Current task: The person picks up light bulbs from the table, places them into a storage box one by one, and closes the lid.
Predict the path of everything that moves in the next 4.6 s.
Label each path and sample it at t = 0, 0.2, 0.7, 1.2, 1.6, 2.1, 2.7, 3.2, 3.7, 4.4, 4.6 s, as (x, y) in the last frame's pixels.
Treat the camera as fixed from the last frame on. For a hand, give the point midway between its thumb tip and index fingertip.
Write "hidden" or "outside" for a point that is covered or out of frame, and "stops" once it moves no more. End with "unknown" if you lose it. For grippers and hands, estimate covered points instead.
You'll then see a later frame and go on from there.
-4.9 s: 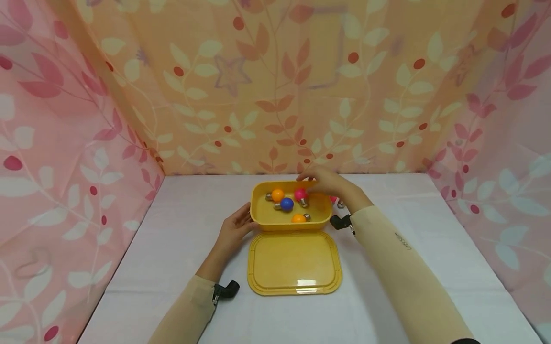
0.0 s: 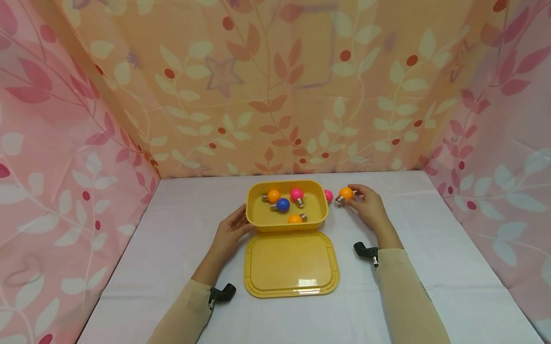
orange light bulb: (345, 194) (346, 192) (339, 184) (319, 175) (299, 177) (276, 189) (266, 200) (263, 206) (259, 212) stops
right hand: (346, 194) (348, 190) (341, 182) (320, 174) (298, 176) (276, 188) (264, 200) (260, 205) (261, 202) (270, 196) (275, 197)

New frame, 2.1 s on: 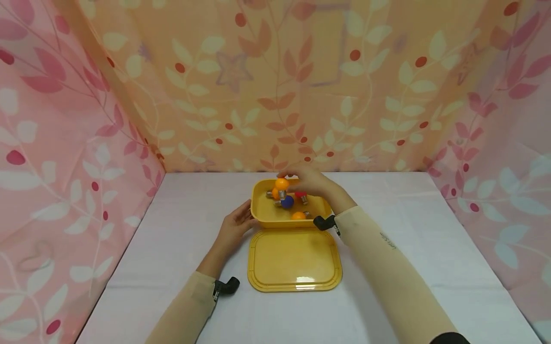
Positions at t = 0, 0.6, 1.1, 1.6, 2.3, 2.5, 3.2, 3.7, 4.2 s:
orange light bulb: (282, 186) (271, 197) (268, 203) (264, 208) stops
right hand: (281, 185) (269, 196) (265, 201) (265, 198) (275, 192) (280, 193) (300, 195) (315, 188) (331, 182)

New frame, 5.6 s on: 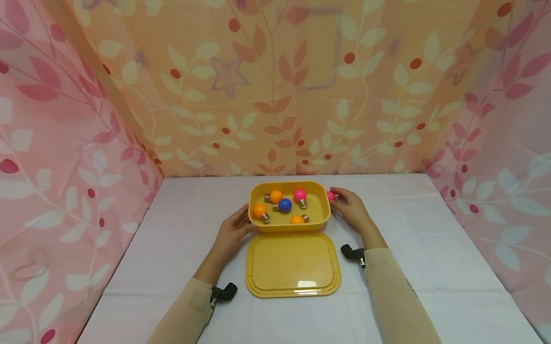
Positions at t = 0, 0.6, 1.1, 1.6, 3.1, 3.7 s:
pink light bulb: (331, 196) (332, 198) (334, 197) (337, 191) (312, 181) (300, 186)
right hand: (330, 196) (331, 198) (334, 195) (340, 189) (310, 178) (299, 184)

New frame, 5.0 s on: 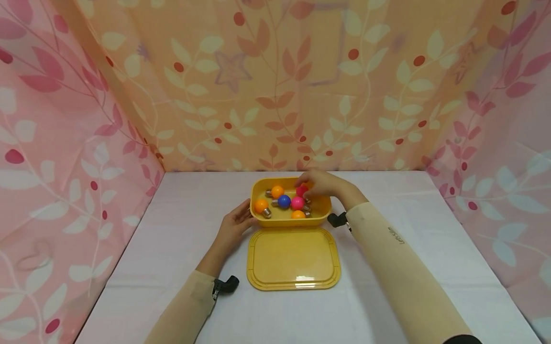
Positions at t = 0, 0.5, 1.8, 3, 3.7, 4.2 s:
left hand: (252, 209) (252, 209) (252, 210) (252, 210) (249, 217) (249, 237)
right hand: (299, 193) (297, 187) (310, 198) (332, 224) (338, 235) (338, 237)

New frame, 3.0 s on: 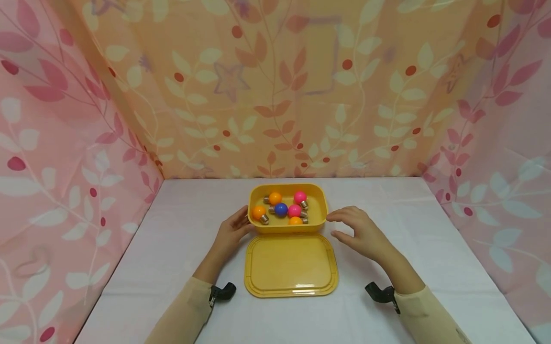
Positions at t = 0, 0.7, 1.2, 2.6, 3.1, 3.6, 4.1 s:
yellow box lid: (291, 266) (291, 266) (291, 266) (291, 266) (291, 266) (291, 265) (293, 254)
left hand: (250, 216) (247, 223) (247, 242) (247, 265) (248, 266) (247, 265) (245, 252)
right hand: (329, 228) (334, 240) (334, 242) (332, 257) (331, 259) (331, 258) (336, 247)

